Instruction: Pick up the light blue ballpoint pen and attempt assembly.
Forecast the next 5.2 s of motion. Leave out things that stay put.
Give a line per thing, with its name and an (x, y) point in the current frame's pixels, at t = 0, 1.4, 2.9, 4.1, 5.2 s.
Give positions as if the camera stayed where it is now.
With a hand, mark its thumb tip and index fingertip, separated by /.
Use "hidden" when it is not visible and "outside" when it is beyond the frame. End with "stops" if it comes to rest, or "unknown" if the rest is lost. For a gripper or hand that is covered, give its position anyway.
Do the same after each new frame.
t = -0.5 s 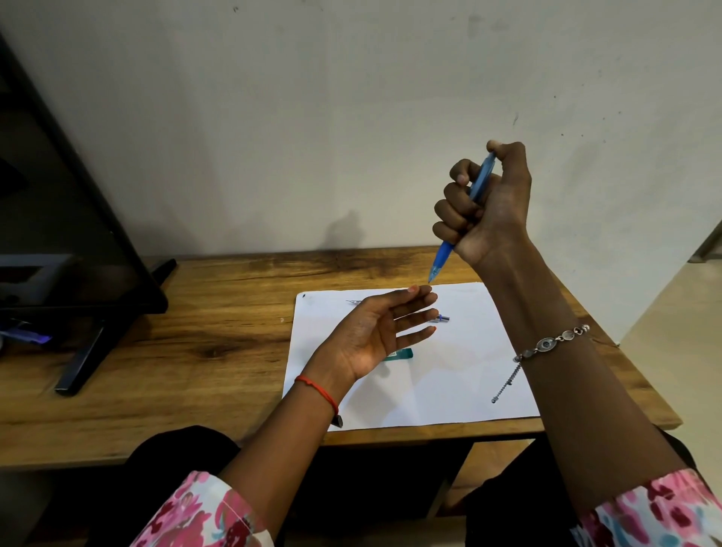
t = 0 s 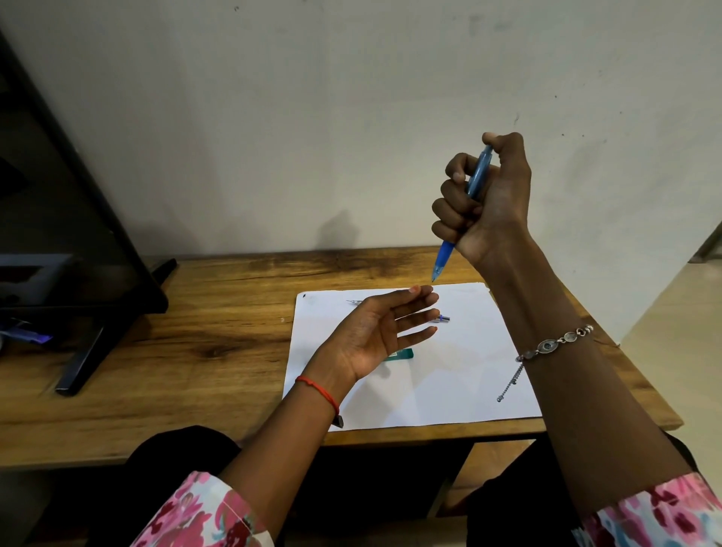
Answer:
light blue pen: (461, 213) (460, 214) (436, 241) (480, 184) (422, 253)
left hand: (418, 293)/(434, 294) (421, 293)/(439, 294) (385, 269)/(415, 273) (399, 276)/(432, 285) (358, 264)/(374, 266)
right hand: (481, 138)/(464, 185) (479, 135)/(461, 184) (471, 203)/(454, 217) (529, 101)/(519, 154) (434, 246)/(424, 250)

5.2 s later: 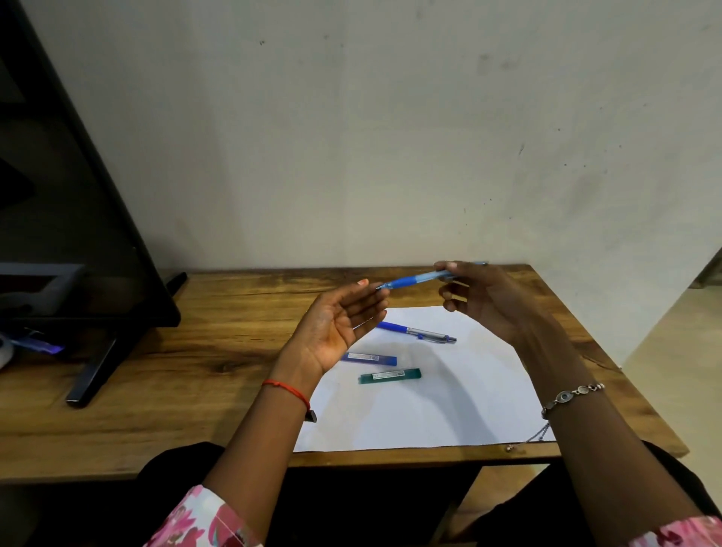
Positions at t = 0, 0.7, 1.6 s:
light blue pen: (432, 275) (406, 330) (404, 339)
left hand: (370, 285)/(385, 287) (349, 308)/(343, 318) (345, 317)/(343, 324)
right hand: (444, 269)/(434, 273) (411, 335)/(416, 328) (404, 333)/(408, 322)

